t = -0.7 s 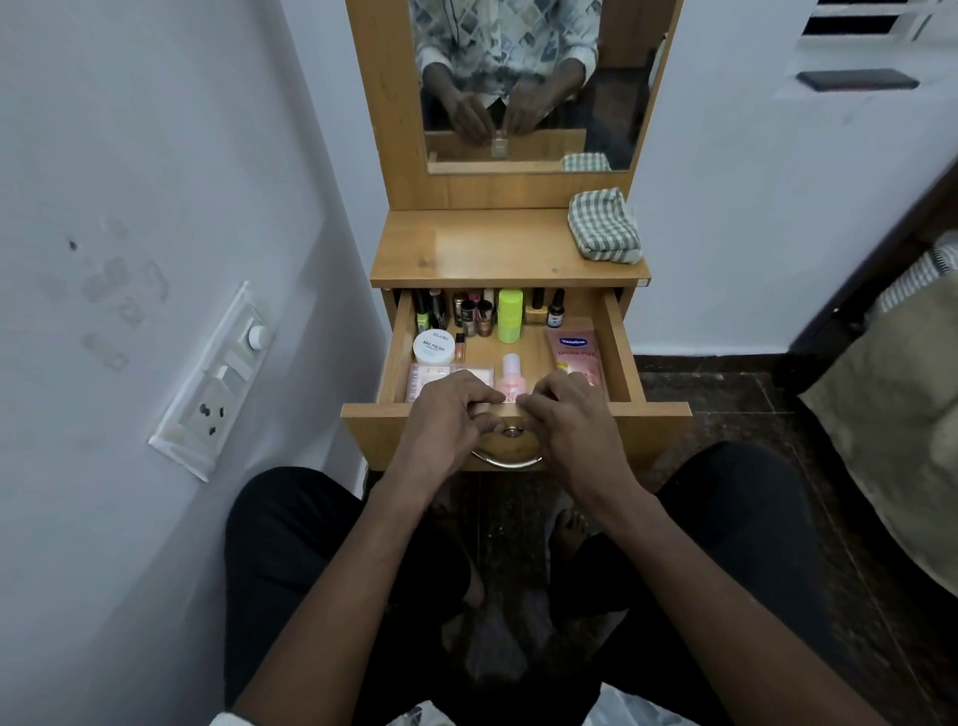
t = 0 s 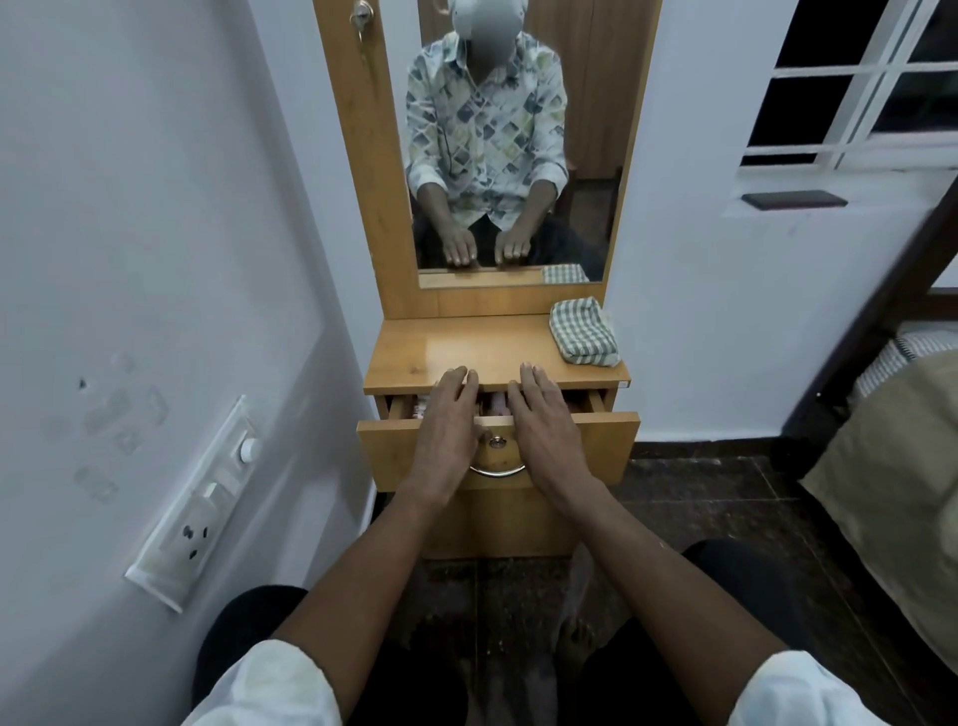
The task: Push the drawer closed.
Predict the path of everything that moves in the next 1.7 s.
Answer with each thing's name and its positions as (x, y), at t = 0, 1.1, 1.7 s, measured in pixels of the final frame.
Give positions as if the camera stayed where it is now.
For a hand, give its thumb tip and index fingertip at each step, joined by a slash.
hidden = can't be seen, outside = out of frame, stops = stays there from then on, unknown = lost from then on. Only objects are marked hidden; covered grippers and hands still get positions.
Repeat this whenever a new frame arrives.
wooden drawer with metal handle: (497, 449) (495, 413) (494, 415)
left hand: (475, 426)/(471, 371) (469, 407)/(475, 383) (480, 411)/(476, 356)
right hand: (524, 424)/(515, 378) (524, 398)/(514, 380) (504, 442)/(509, 398)

